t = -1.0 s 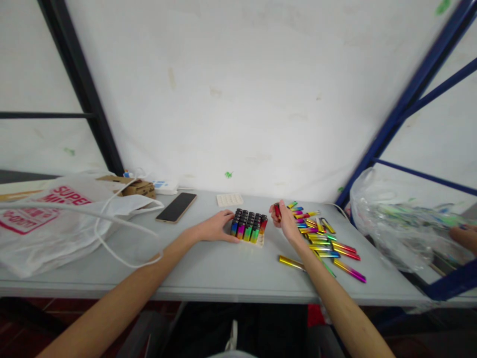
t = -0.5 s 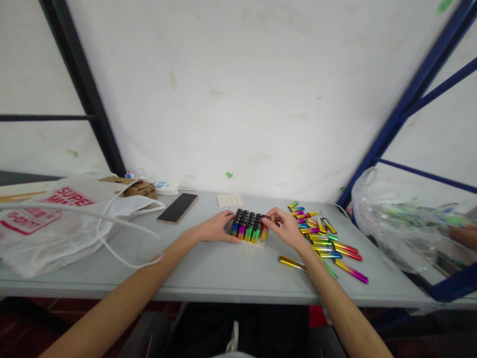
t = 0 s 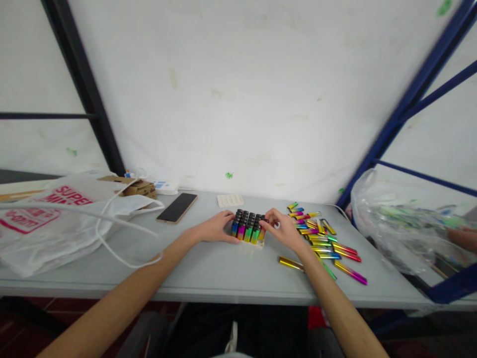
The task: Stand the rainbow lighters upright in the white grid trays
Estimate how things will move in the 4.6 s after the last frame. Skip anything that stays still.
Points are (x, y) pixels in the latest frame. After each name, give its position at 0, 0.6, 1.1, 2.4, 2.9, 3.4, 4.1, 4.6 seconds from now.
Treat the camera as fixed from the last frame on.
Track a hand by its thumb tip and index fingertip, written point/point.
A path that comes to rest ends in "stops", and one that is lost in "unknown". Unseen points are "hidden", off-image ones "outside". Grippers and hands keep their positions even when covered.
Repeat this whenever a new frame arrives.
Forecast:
gold rainbow lighter: (291, 264) (291, 264) (295, 260) hidden (274, 208) (265, 236) stops
right hand: (261, 222)/(265, 223) (268, 216)/(271, 220) (293, 258)/(293, 259) unknown

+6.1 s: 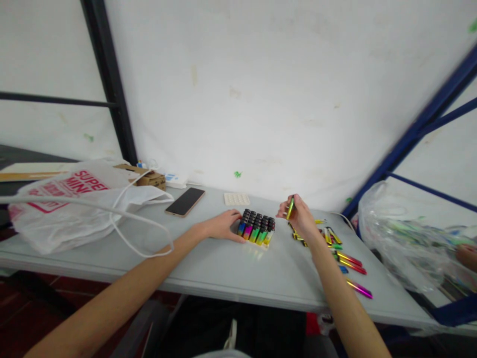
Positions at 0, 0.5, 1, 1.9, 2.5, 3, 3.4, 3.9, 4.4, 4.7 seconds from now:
white grid tray: (256, 239) (256, 239) (256, 239) (256, 239) (256, 239) (256, 239) (256, 239) (256, 239) (267, 223) (274, 212)
green-gold lighter: (290, 208) hidden hidden (268, 237) (267, 239) (267, 239) (267, 239) (267, 239) (277, 221) (284, 210)
blue-gold lighter: hidden (301, 223) (301, 223) (301, 223) (298, 222) (295, 221) (293, 204) (288, 208) (305, 203) (307, 202)
left hand: (244, 244)/(246, 222) (244, 244)/(246, 223) (244, 244)/(246, 222) (244, 244)/(246, 223) (244, 244)/(246, 222) (243, 243)/(245, 222) (244, 243)/(245, 223) (243, 244)/(245, 222) (257, 227)/(254, 213) (267, 216)/(258, 205)

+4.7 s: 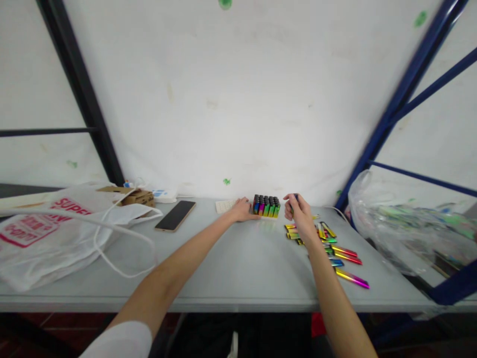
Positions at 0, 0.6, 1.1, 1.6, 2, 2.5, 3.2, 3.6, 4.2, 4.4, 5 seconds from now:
white grid tray: (224, 206) (224, 215) (256, 242) (255, 239) (259, 243) (260, 249) (260, 252) (255, 242) stops
blue-gold lighter: (294, 201) (289, 206) (282, 212) (279, 215) (262, 219) (252, 227) (251, 232) (244, 225) stops
blue-gold lighter: hidden hidden hidden hidden hidden (297, 235) (297, 235) (297, 235) (297, 234) (296, 229) (286, 213)
left hand: (261, 219)/(252, 210) (222, 228)/(220, 221) (248, 255)/(250, 242) (241, 252)/(241, 233) (247, 257)/(248, 237) (247, 261)/(250, 238) (247, 262)/(250, 241) (241, 252)/(244, 233) (246, 229)/(245, 226) (246, 229)/(243, 230) (246, 246)/(244, 230)
right hand: (290, 195)/(285, 200) (280, 198)/(283, 212) (282, 197)/(280, 217) (277, 203)/(280, 218) (258, 214)/(257, 216) (246, 226)/(256, 224) (246, 241)/(250, 235) (281, 230)/(278, 226) (297, 241)/(294, 232) (291, 234)/(292, 230) (284, 204)/(280, 217)

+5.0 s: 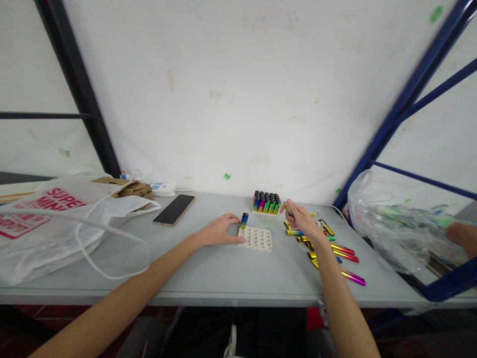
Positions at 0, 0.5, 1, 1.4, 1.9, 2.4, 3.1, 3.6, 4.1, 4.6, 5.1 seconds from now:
blue-gold lighter: (288, 210) (283, 207) (276, 208) (279, 214) (254, 219) (246, 224) stops
purple-gold lighter: (293, 223) (293, 223) (293, 223) (293, 223) (293, 223) (293, 223) (290, 224) (289, 224) (286, 212) (282, 211) (280, 210)
right hand: (286, 201)/(281, 214) (278, 204)/(279, 210) (276, 197)/(275, 213) (277, 200)/(281, 217) (253, 217)/(253, 221) (248, 222)/(247, 220) (269, 216)/(268, 218) (291, 224)/(284, 217) (285, 213)/(283, 214) (278, 201)/(278, 213) (271, 202)/(277, 216)

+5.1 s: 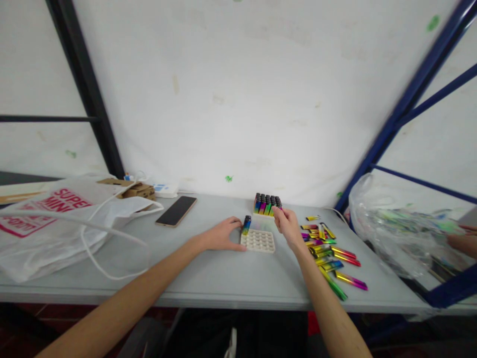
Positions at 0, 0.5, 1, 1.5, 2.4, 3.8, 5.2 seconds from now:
purple-gold lighter: (281, 213) (264, 221) (249, 229) stops
magenta-gold lighter: hidden hidden (309, 227) (309, 227) (298, 225) (274, 218) (246, 235)

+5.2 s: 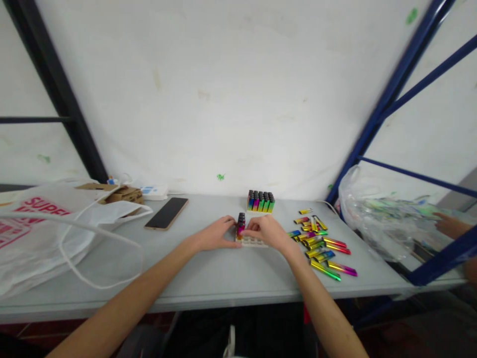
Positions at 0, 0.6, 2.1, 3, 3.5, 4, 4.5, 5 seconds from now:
blue-gold lighter: (293, 234) (286, 227) (257, 218) (242, 234) stops
red-gold lighter: hidden hidden (299, 220) (299, 220) (299, 220) (297, 221) (295, 222) (287, 221)
right hand: (243, 232)/(248, 234) (286, 231)/(286, 228) (253, 205)/(255, 224) (238, 229)/(248, 232) (236, 235)/(243, 240) (274, 222)/(273, 218) (294, 225)/(288, 215) (283, 211)/(280, 216)

